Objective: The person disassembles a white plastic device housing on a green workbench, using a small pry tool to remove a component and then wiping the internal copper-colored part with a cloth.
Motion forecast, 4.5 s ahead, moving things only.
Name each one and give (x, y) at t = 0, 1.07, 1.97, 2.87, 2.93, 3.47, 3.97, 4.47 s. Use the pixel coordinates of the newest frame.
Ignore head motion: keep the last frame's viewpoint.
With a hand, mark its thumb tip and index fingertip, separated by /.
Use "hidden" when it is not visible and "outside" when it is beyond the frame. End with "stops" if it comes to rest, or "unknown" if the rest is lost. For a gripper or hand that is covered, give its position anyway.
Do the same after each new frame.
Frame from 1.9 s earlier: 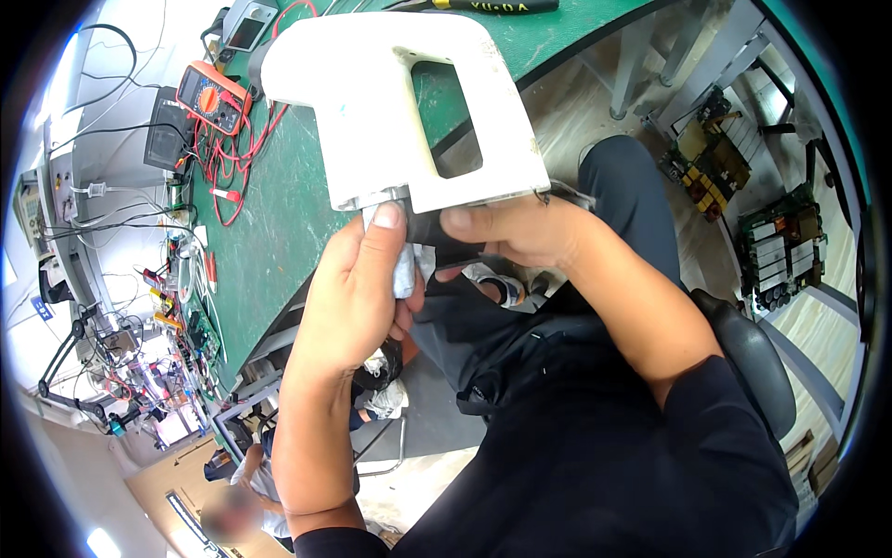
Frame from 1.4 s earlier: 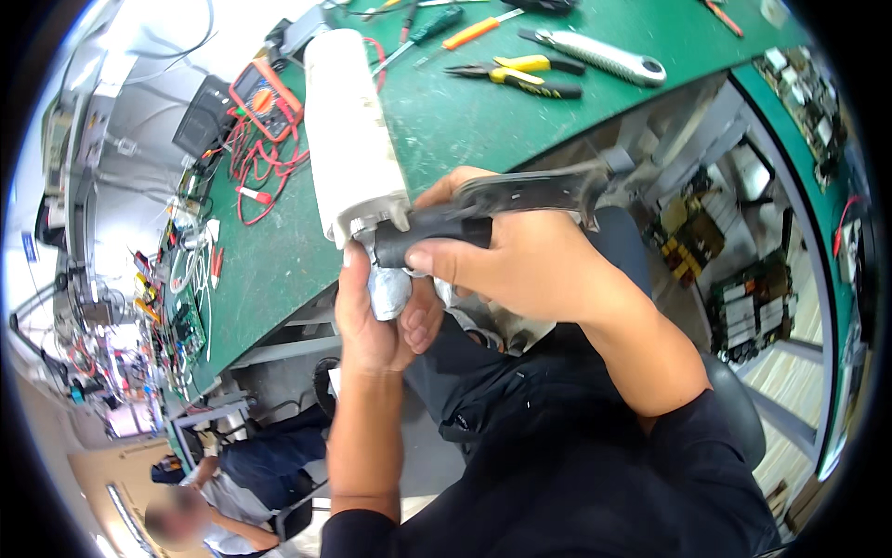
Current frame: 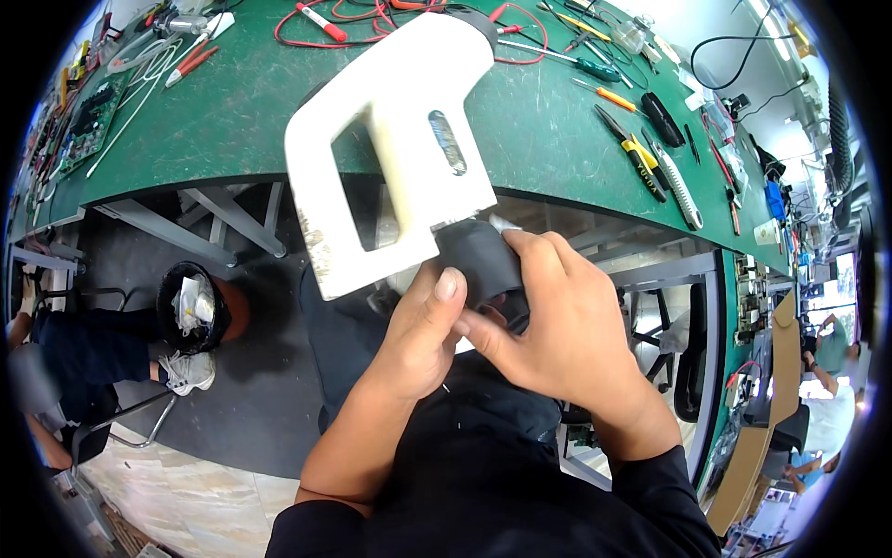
white plastic massage gun: (411, 139) (396, 139) (405, 135) (409, 178) (410, 181) (442, 185) (413, 184) (435, 112)
black foam wrap: (481, 261) (437, 249) (428, 253) (439, 248) (441, 249) (449, 232) (448, 240) (458, 187)
white utility knife: (675, 181) (675, 181) (664, 160) (536, 238) (531, 239) (517, 234) (510, 235) (506, 171)
left hand: (445, 262)/(494, 240) (476, 261)/(467, 246) (468, 261)/(455, 244) (473, 259)/(455, 242) (473, 258)/(455, 250) (471, 253)/(447, 250) (475, 260)/(439, 244) (506, 206)/(494, 220)
right hand: (471, 314)/(505, 240) (630, 188)/(651, 166) (671, 174)/(678, 169) (576, 247)/(543, 205) (571, 244)/(536, 204) (573, 234)/(530, 198) (556, 242)/(558, 242) (586, 216)/(580, 174)

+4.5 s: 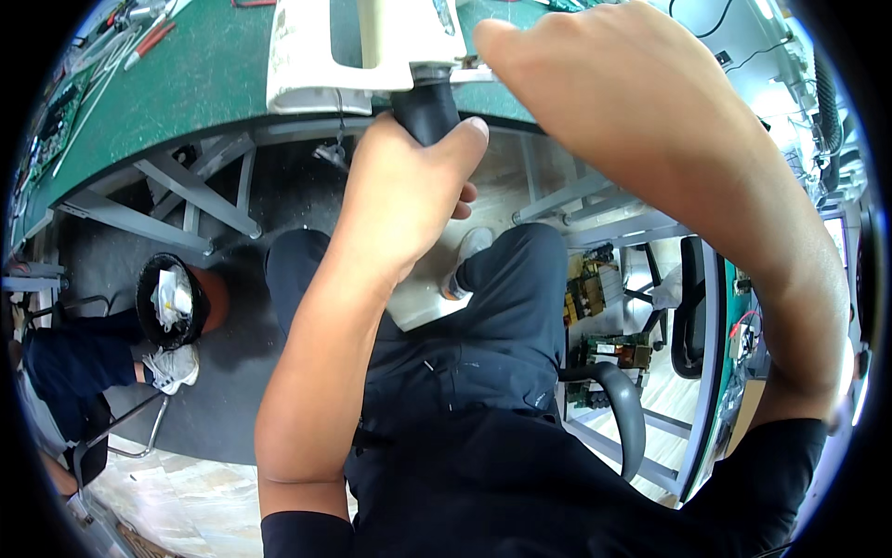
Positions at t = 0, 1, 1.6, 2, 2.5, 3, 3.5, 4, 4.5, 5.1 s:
white plastic massage gun: (394, 35) (445, 56) (451, 58) (440, 52) (471, 62) (483, 70) (485, 74) stops
black foam wrap: (425, 112) (449, 102) (449, 107) (446, 105) (466, 122) (478, 128) (480, 127) (484, 126) stops
white utility knife: (474, 67) (510, 85) (517, 89) (510, 90) (508, 97) (520, 101) (525, 102) (525, 104) (526, 101) (535, 113)
left hand: (481, 125)/(468, 148) (477, 137)/(416, 125) (476, 166)/(443, 164) (481, 156)/(429, 151) outside/(524, 11) (559, 4)/(559, 22) (558, 3)/(565, 22) (565, 4)/(567, 21) stops
right hand: (573, 118)/(561, 74) (567, 110)/(574, 94) (567, 124)/(571, 111) (563, 124)/(567, 109) (536, 111)/(549, 97) (564, 124)/(567, 110) (563, 123)/(569, 113) (555, 126)/(566, 118) (544, 123)/(561, 115) (538, 135)/(558, 123)

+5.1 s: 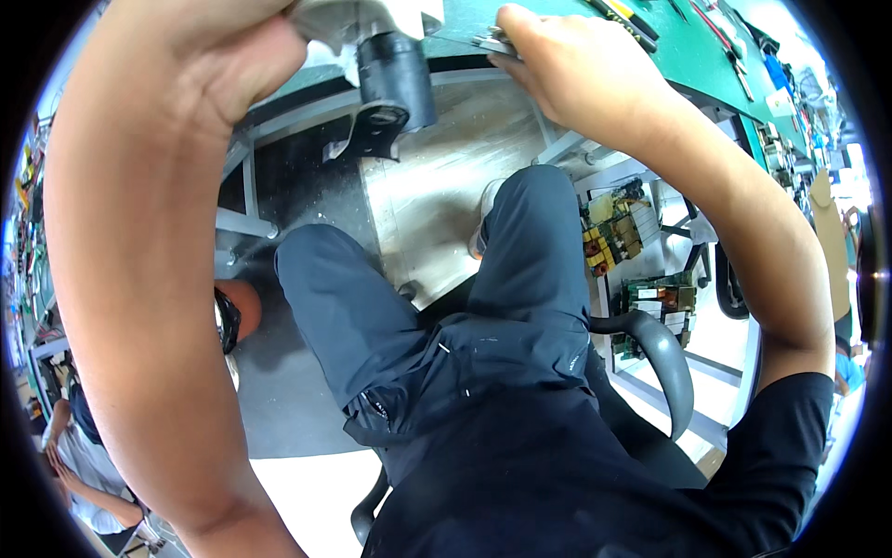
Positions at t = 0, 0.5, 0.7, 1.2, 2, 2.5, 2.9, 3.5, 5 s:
white plastic massage gun: (369, 18) (360, 27) (365, 26) (368, 18) (376, 14) (373, 11) (368, 1) outside outside
black foam wrap: (396, 75) (396, 77) (398, 76) (395, 74) (398, 73) (399, 75) (397, 81) (369, 86) (422, 64)
white utility knife: (499, 45) (489, 36) (488, 35) (486, 36) (482, 30) (488, 42) (487, 50) outside outside
right hand: (509, 69)/(531, 51) (519, 56)/(529, 37) (522, 51)/(529, 35) (515, 52)/(531, 38) (528, 44)/(535, 31) (523, 54)/(534, 43) (500, 59)/(514, 42) (551, 10)/outside (462, 72)/(475, 63)

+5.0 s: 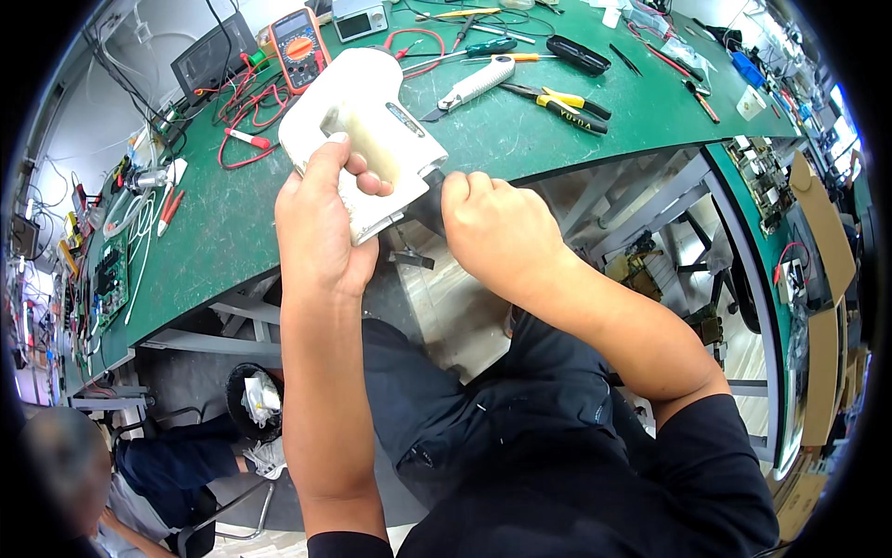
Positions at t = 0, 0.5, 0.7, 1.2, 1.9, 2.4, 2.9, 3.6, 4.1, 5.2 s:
white plastic massage gun: (374, 133) (368, 127) (371, 126) (357, 140) (354, 136) (359, 139) (358, 143) (356, 140) (349, 139) (340, 146)
black foam wrap: (431, 204) (448, 196) (454, 190) (473, 197) (497, 85) stops
white tape strip: hidden hidden hidden (440, 212) (470, 225) (489, 300) (461, 273) (422, 235) (476, 264) (479, 132)
left hand: (341, 138)/(345, 137) (331, 141)/(340, 141) (330, 143)/(340, 141) (291, 182)/(308, 173) (293, 181)/(310, 177) (299, 176)/(319, 173) (300, 181)/(320, 175) (298, 182)/(316, 178) (296, 179)/(317, 178) (365, 234)/(345, 212)
right hand: (458, 208)/(465, 200) (449, 209)/(468, 193) (449, 204)/(457, 196) (464, 173)/(465, 199) (513, 119)/(537, 102) (416, 224)/(450, 216) (430, 230)/(448, 202) (423, 284)/(444, 289) (501, 276)/(501, 270) (428, 252)/(422, 237)

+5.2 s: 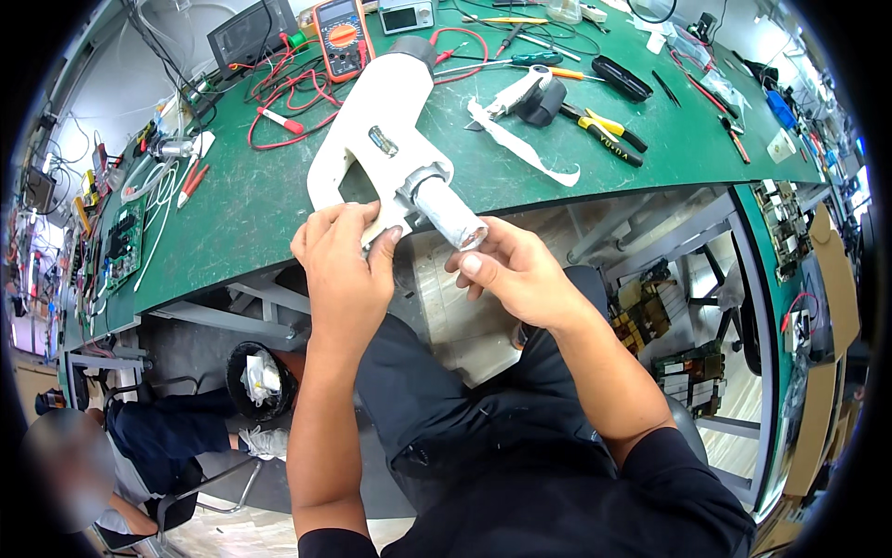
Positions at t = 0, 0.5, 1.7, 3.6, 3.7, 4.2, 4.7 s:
left hand: (394, 236)/(377, 211) (405, 254)/(393, 226) (399, 258)/(379, 231) (397, 250)/(378, 238) stops
right hand: (456, 262)/(450, 246) (435, 222)/(428, 231) (484, 251)/(481, 230) (434, 249)/(459, 232) (433, 250)/(457, 229) (437, 246)/(457, 229) (435, 266)/(453, 218)

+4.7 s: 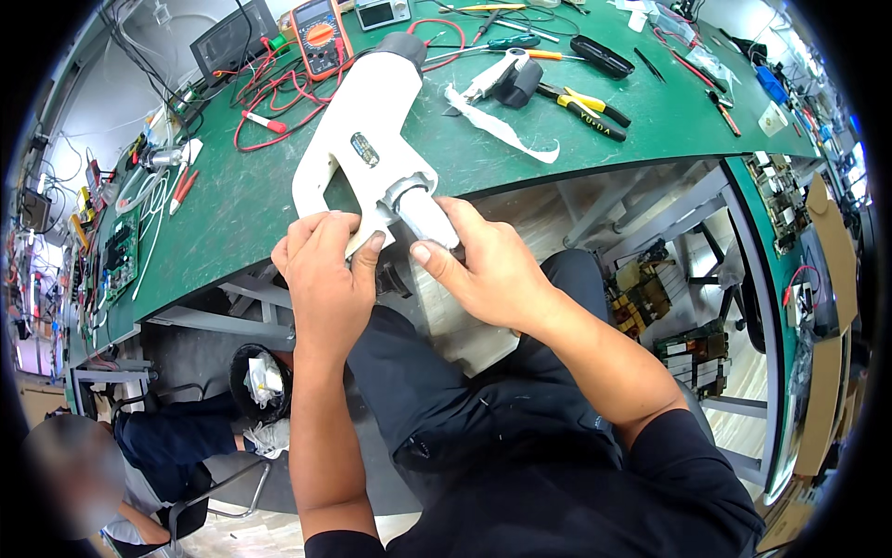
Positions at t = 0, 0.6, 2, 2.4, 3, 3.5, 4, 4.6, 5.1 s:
white plastic massage gun: (360, 148) (359, 148) (364, 144) (379, 130) (383, 149) (387, 146) (392, 146) (390, 142) (385, 142)
left hand: (380, 236)/(360, 228) (377, 247)/(360, 225) (374, 254)/(345, 224) (365, 127)/(338, 96) stops
right hand: (416, 251)/(434, 204) (405, 205)/(398, 233) (492, 209)/(503, 195) (583, 122)/(600, 93) (583, 118)/(605, 105) (587, 118)/(608, 105) (591, 116)/(609, 103) (593, 108)/(607, 98) (550, 52)/(540, 46)

